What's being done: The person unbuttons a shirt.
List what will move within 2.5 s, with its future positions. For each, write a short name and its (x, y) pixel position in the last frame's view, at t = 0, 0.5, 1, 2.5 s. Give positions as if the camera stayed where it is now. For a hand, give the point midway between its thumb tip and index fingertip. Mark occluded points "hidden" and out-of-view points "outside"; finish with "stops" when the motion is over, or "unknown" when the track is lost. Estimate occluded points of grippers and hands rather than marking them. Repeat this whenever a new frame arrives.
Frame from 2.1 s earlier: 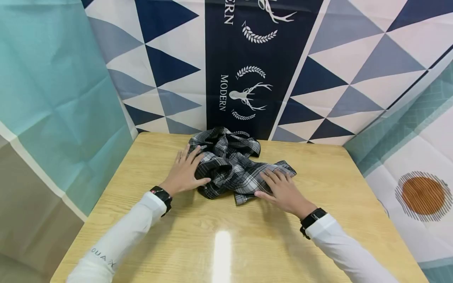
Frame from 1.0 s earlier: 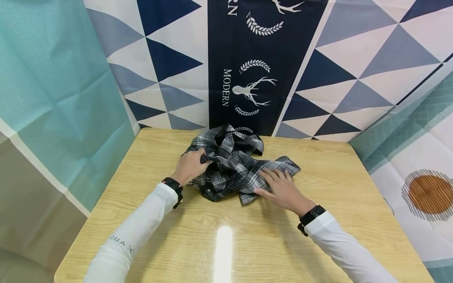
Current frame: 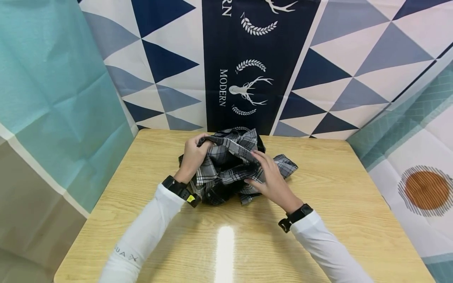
black and grey plaid shirt: (232, 165) (233, 169) (233, 173) (230, 185)
left hand: (220, 142) (222, 141) (221, 150) (203, 165)
right hand: (256, 166) (261, 162) (273, 160) (281, 174)

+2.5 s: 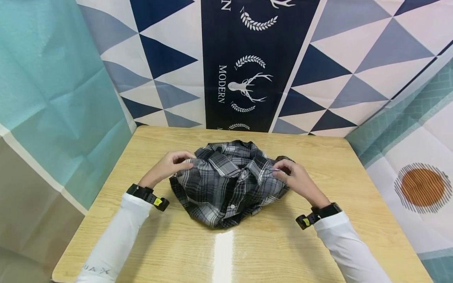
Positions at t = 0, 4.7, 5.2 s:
black and grey plaid shirt: (229, 182) (230, 175) (231, 170)
left hand: (202, 162) (175, 179) (174, 176)
right hand: (280, 172) (299, 194) (298, 178)

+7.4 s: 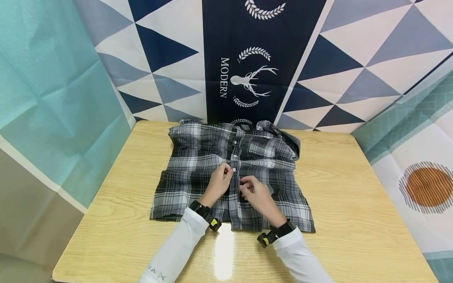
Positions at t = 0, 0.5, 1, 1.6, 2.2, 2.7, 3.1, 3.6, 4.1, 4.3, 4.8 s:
left hand: (239, 171) (248, 169) (256, 188) (253, 193) (253, 193) (249, 190) (254, 188) (250, 189) stops
right hand: (247, 184) (245, 180) (249, 191) (264, 193) (253, 192) (251, 194) (253, 195) (252, 194) (252, 190) stops

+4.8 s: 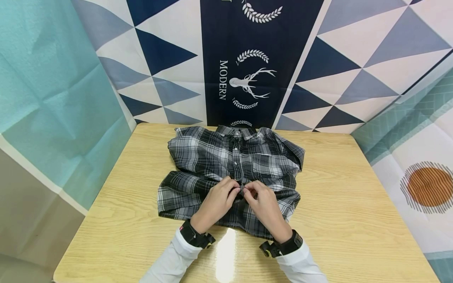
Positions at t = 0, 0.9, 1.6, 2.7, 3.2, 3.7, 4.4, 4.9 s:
left hand: (247, 189) (247, 192) (240, 192) (223, 197) (227, 202) (234, 201) (253, 193) (250, 174)
right hand: (252, 190) (255, 191) (266, 191) (261, 192) (245, 188) (252, 178) (257, 167) (255, 175)

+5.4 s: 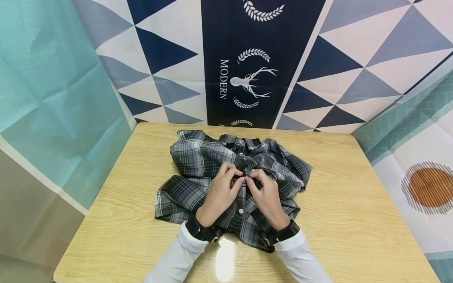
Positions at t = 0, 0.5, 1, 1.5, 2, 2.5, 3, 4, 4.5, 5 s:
black and grey plaid shirt: (239, 182) (240, 183) (240, 184) (240, 186) (240, 186) (240, 186) (237, 188) (233, 189) (238, 116) (238, 176)
left hand: (251, 176) (250, 175) (252, 177) (252, 178) (252, 178) (252, 177) (233, 192) (188, 177) (173, 96) (183, 186)
right hand: (255, 177) (254, 177) (254, 177) (255, 177) (256, 175) (260, 175) (258, 199) (298, 185) (329, 102) (306, 199)

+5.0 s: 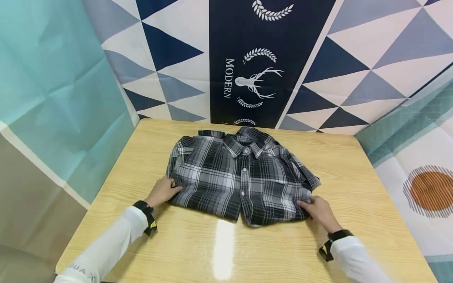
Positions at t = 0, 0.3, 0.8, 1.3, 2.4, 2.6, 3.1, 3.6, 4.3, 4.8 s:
left hand: (185, 186) (185, 186) (235, 182) (243, 196) (256, 190) (257, 190) (254, 193) (253, 192) (251, 192) (246, 196)
right hand: (309, 203) (314, 201) (262, 189) (248, 196) (256, 192) (256, 192) (257, 192) (257, 192) (265, 195) (265, 197)

